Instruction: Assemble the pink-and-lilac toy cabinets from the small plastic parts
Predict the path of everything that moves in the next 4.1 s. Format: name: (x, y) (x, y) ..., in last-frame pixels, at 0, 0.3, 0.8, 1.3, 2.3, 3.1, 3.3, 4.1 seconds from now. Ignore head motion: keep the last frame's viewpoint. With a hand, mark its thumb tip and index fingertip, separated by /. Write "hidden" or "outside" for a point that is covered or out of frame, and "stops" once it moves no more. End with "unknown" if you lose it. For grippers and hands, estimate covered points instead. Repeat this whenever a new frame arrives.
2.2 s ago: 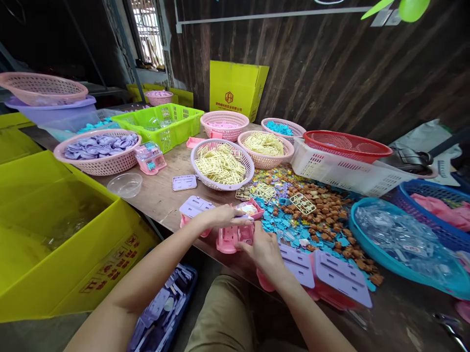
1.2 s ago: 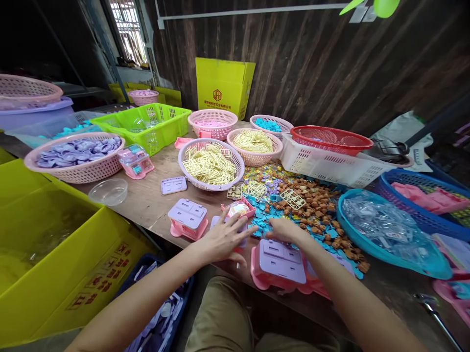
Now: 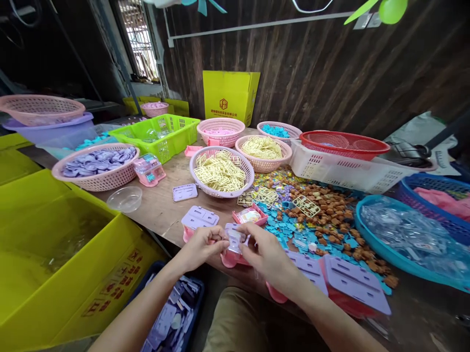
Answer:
pink-and-lilac toy cabinet: (199, 222) (204, 229) (200, 233) (197, 234) (198, 230) (196, 223) stops
pink-and-lilac toy cabinet: (236, 244) (246, 242) stops
left hand: (235, 245)/(230, 249) (208, 252)/(217, 224) (207, 228)/(210, 210) (209, 223)/(210, 215) (206, 221)/(208, 213) (208, 236)/(228, 208) (238, 243)/(258, 213) (323, 249)/(325, 254)
right hand: (242, 245)/(233, 236) (218, 256)/(206, 246) (225, 238)/(224, 236) (215, 228)/(212, 221) (212, 228)/(210, 222) (322, 246)/(317, 238) (310, 246)/(302, 232) (383, 270)/(372, 269)

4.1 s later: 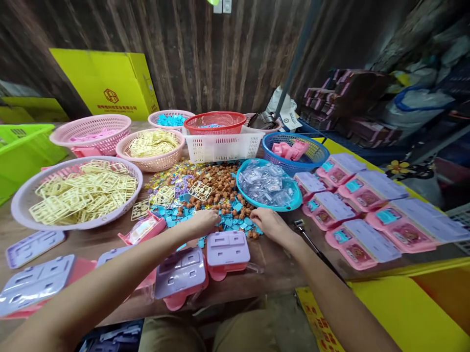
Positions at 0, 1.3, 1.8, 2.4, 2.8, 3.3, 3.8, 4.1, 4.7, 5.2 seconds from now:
pink-and-lilac toy cabinet: (181, 277) (181, 277) (181, 277) (181, 277) (181, 277) (181, 277) (181, 277) (181, 277) (188, 266) (191, 259)
small brown toy figure: hidden (201, 301) (198, 310) (194, 320) (192, 326) (187, 317) (182, 309) (191, 314) hidden hidden
left hand: (214, 226)/(217, 229) (198, 306)/(208, 296) (220, 323)/(232, 320) (190, 336)/(197, 320) (193, 332)/(190, 299) (189, 323)/(198, 306) (185, 315)/(185, 307) (191, 321)/(196, 303) (187, 309)/(194, 297) (192, 299)/(199, 283)
right hand: (252, 220)/(248, 222) (239, 271)/(229, 263) (244, 268)/(235, 260) (244, 272)/(237, 264) (245, 273)/(240, 264) (191, 305)/(199, 286) (218, 297)/(211, 289) (197, 321)/(187, 304) (195, 288)/(199, 272) (199, 283)/(202, 266)

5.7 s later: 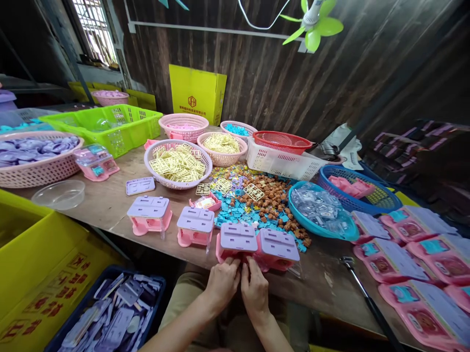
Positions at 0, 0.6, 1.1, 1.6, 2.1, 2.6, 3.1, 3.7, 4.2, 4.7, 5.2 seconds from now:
small brown toy figure: hidden hidden hidden hidden hidden hidden hidden (276, 207) (188, 250) hidden hidden
small brown toy figure: hidden hidden hidden hidden hidden hidden hidden (196, 208) (178, 244) (182, 245) (185, 246)
left hand: (236, 268)/(241, 261) (241, 236)/(248, 228) (244, 211)/(247, 211) (253, 217)/(255, 216) (261, 219)/(264, 220) (260, 221)/(264, 222) (263, 219)/(267, 216) (203, 215)/(202, 216) (184, 244)/(185, 246) (186, 246)/(186, 247) (191, 248)/(187, 249)
right hand: (247, 267)/(241, 255) (287, 216)/(283, 214) (271, 219)/(266, 217) (275, 226)/(269, 222) (278, 222)/(273, 219) (281, 220)/(277, 220) (279, 216)/(273, 210) (277, 210)/(272, 207) (191, 253)/(187, 249) (195, 239)/(199, 236) (200, 238)/(203, 233)

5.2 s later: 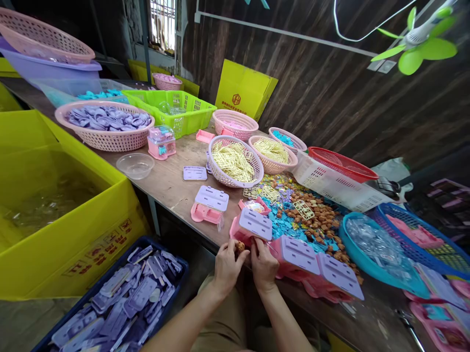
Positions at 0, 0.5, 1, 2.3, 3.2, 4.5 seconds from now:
small brown toy figure: (239, 246) (206, 222) (212, 215) hidden hidden hidden
left hand: (245, 250)/(241, 250) (212, 222)/(209, 222) (210, 215)/(210, 214) (211, 216)/(206, 216) (337, 316)/(337, 309) (343, 299)/(353, 272)
right hand: (255, 243)/(253, 238) (254, 248)/(253, 239) (233, 207)/(227, 196) (346, 238)/(336, 225) (362, 314)/(359, 324) (336, 293)/(339, 296)

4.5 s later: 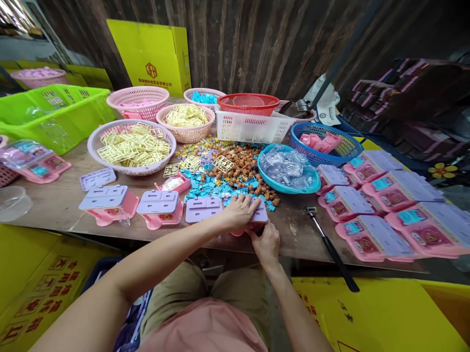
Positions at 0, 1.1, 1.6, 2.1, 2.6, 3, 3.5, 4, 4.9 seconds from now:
pink-and-lilac toy cabinet: (203, 211) (203, 211) (209, 216) (212, 215) (212, 213) (215, 212) (214, 213) (205, 211) (205, 211)
left hand: (253, 225)/(259, 199) (250, 217)/(255, 190) (208, 230)/(211, 198) (211, 228)/(213, 199) (214, 224)/(212, 198) (211, 225)/(213, 197) (209, 224)/(211, 192) (161, 214)/(174, 193) (165, 217)/(173, 193)
right hand: (248, 223)/(258, 222) (251, 228)/(262, 220) (212, 232)/(216, 232) (209, 227)/(225, 212) unknown

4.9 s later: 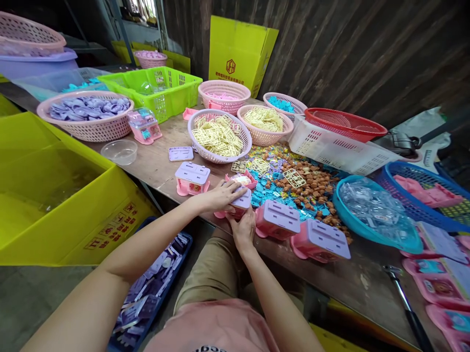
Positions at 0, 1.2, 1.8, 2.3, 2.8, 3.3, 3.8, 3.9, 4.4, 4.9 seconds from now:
pink-and-lilac toy cabinet: (192, 179) (192, 179) (192, 179) (192, 179) (195, 183) (198, 182) (196, 182) (198, 181) (203, 185) (202, 180)
left hand: (233, 209)/(247, 190) (233, 206)/(247, 188) (231, 207)/(247, 187) (201, 177)/(211, 158) (197, 187)/(205, 173) (195, 189)/(205, 172) (195, 188)/(203, 171) (195, 186)/(203, 171) (210, 193)/(214, 173) (255, 189)/(266, 170)
right hand: (229, 210)/(246, 201) (230, 207)/(247, 201) (230, 207)/(246, 202) (226, 221)/(225, 211) (197, 197)/(200, 194) (197, 193)/(206, 185) (194, 197)/(209, 182) (196, 206)/(209, 185) (313, 229)/(308, 218) (340, 222)/(331, 219)

